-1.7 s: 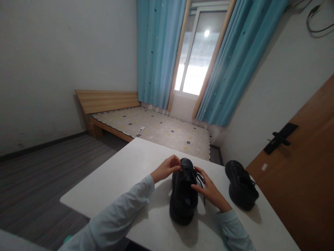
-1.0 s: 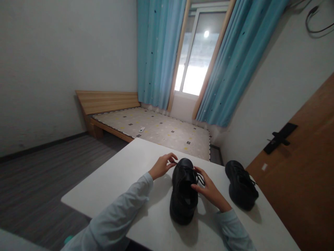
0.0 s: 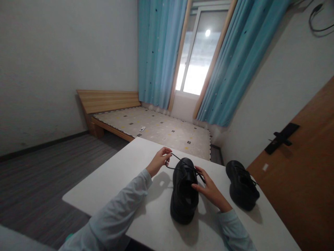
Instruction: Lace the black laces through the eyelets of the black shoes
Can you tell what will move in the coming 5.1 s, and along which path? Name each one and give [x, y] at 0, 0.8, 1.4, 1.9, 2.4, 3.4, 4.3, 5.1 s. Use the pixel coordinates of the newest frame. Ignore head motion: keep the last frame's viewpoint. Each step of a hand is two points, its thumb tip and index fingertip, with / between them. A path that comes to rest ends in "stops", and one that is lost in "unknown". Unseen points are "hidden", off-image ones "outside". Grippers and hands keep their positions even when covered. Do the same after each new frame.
black shoelace: [173, 158] [173, 170] [177, 164] [177, 157] [185, 164] [189, 172] [200, 173] [199, 177]
left hand: [173, 155]/[171, 152] [178, 172]/[177, 170] [174, 163]/[174, 164] [174, 156]/[173, 157] [178, 157]/[183, 159] [187, 178]/[188, 173] [179, 165]/[181, 164] [179, 167]/[179, 166]
right hand: [192, 184]/[195, 167] [193, 183]/[194, 167] [192, 183]/[194, 167] [193, 183]/[194, 167] [194, 178]/[193, 165] [192, 179]/[187, 176] [205, 170]/[203, 168] [194, 178]/[195, 165]

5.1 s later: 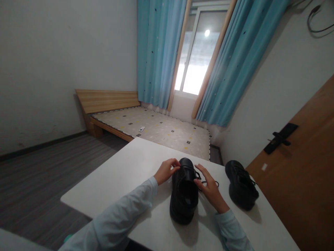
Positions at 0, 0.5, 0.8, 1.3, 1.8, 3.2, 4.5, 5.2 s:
black shoelace: [199, 178] [199, 178] [192, 172] [191, 171] [177, 164] [188, 170] [171, 152] [167, 156]
left hand: [180, 168]/[180, 167] [179, 163]/[178, 164] [179, 159]/[177, 161] [176, 168]/[177, 165] [171, 156]/[172, 156] [183, 170]/[181, 168] [168, 147]/[170, 149] [169, 147]/[168, 153]

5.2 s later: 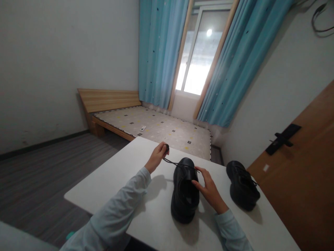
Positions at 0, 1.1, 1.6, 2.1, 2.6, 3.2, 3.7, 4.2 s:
black shoelace: [167, 155] [169, 164] [168, 166] [162, 158] [147, 147] [146, 147] [146, 147] [147, 151]
left hand: [168, 145]/[168, 151] [171, 167]/[173, 167] [165, 171]/[170, 162] [159, 157]/[160, 158] [152, 155]/[148, 152] [152, 155]/[151, 149] [153, 153]/[153, 150] [195, 182]/[196, 183]
right hand: [194, 179]/[195, 168] [192, 179]/[193, 168] [193, 179]/[193, 169] [193, 179]/[192, 170] [193, 181]/[193, 171] [193, 181]/[192, 172] stops

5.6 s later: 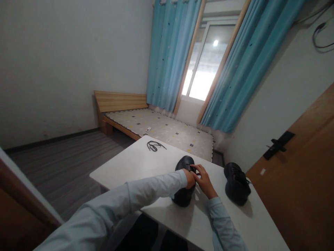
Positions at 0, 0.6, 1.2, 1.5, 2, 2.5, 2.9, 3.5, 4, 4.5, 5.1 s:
black shoe: [184, 183] [185, 183] [184, 182] [185, 182] [185, 182] [186, 183] [187, 185] [185, 170] [178, 179] [181, 180] [184, 184]
gray insole: hidden hidden hidden hidden hidden [202, 171] [209, 174] hidden [202, 181] [191, 171] [189, 169]
left hand: [197, 184]/[197, 179] [195, 177]/[193, 177] [187, 169]/[189, 166] [190, 179]/[189, 170] [188, 171]/[189, 169] [190, 172]/[192, 171] [192, 174]/[192, 175] [193, 196]/[197, 200] [189, 212]/[192, 211] [188, 199]/[188, 194] [180, 173]/[180, 163]
right hand: [192, 172]/[189, 166] [193, 172]/[189, 166] [192, 176]/[191, 169] [192, 173]/[192, 173] [189, 175]/[189, 168] [190, 174]/[190, 167] [190, 175]/[190, 168] [194, 178]/[192, 175] [198, 172]/[197, 166] [196, 169]/[193, 164] [195, 169]/[192, 163]

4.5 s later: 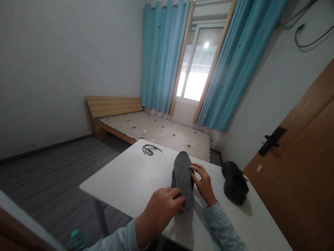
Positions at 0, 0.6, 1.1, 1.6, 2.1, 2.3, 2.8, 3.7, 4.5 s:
black shoe: [177, 185] [181, 189] [182, 185] [182, 184] [182, 185] [181, 185] [181, 180] [182, 182] [158, 153]
gray insole: [184, 180] [182, 176] [162, 151] [149, 152] [145, 152] stops
left hand: [185, 206]/[185, 201] [176, 178]/[176, 167] [156, 153]/[155, 147] [144, 153]/[143, 150] [164, 162]/[165, 159] [181, 180]/[182, 175] [186, 201]/[187, 194] [181, 210]/[183, 199] [151, 169]/[159, 159]
right hand: [192, 172]/[189, 167] [192, 173]/[188, 167] [192, 174]/[188, 166] [192, 174]/[187, 168] [191, 173]/[187, 169] [191, 173]/[186, 168] [191, 174]/[186, 169] [196, 178]/[193, 178] [195, 177]/[193, 176]

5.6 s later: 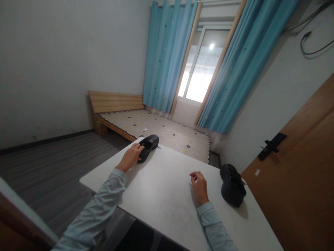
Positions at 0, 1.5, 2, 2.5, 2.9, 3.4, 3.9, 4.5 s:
black shoe: [233, 185] [233, 185] [230, 180] [230, 183] [228, 180] [201, 171] [185, 174] [182, 178]
left hand: [139, 158]/[145, 150] [179, 175]/[182, 175] [178, 175]/[181, 175] [178, 176]/[181, 176] [179, 175]/[182, 175] [177, 169]/[180, 170] [179, 165]/[180, 166] [183, 169]/[184, 162]
right hand: [193, 178]/[190, 177] [203, 172]/[201, 170] [225, 179]/[227, 178] [229, 185]/[230, 184] [226, 175]/[227, 173] [198, 172]/[197, 169] [180, 179]/[178, 178] [183, 179]/[181, 178]

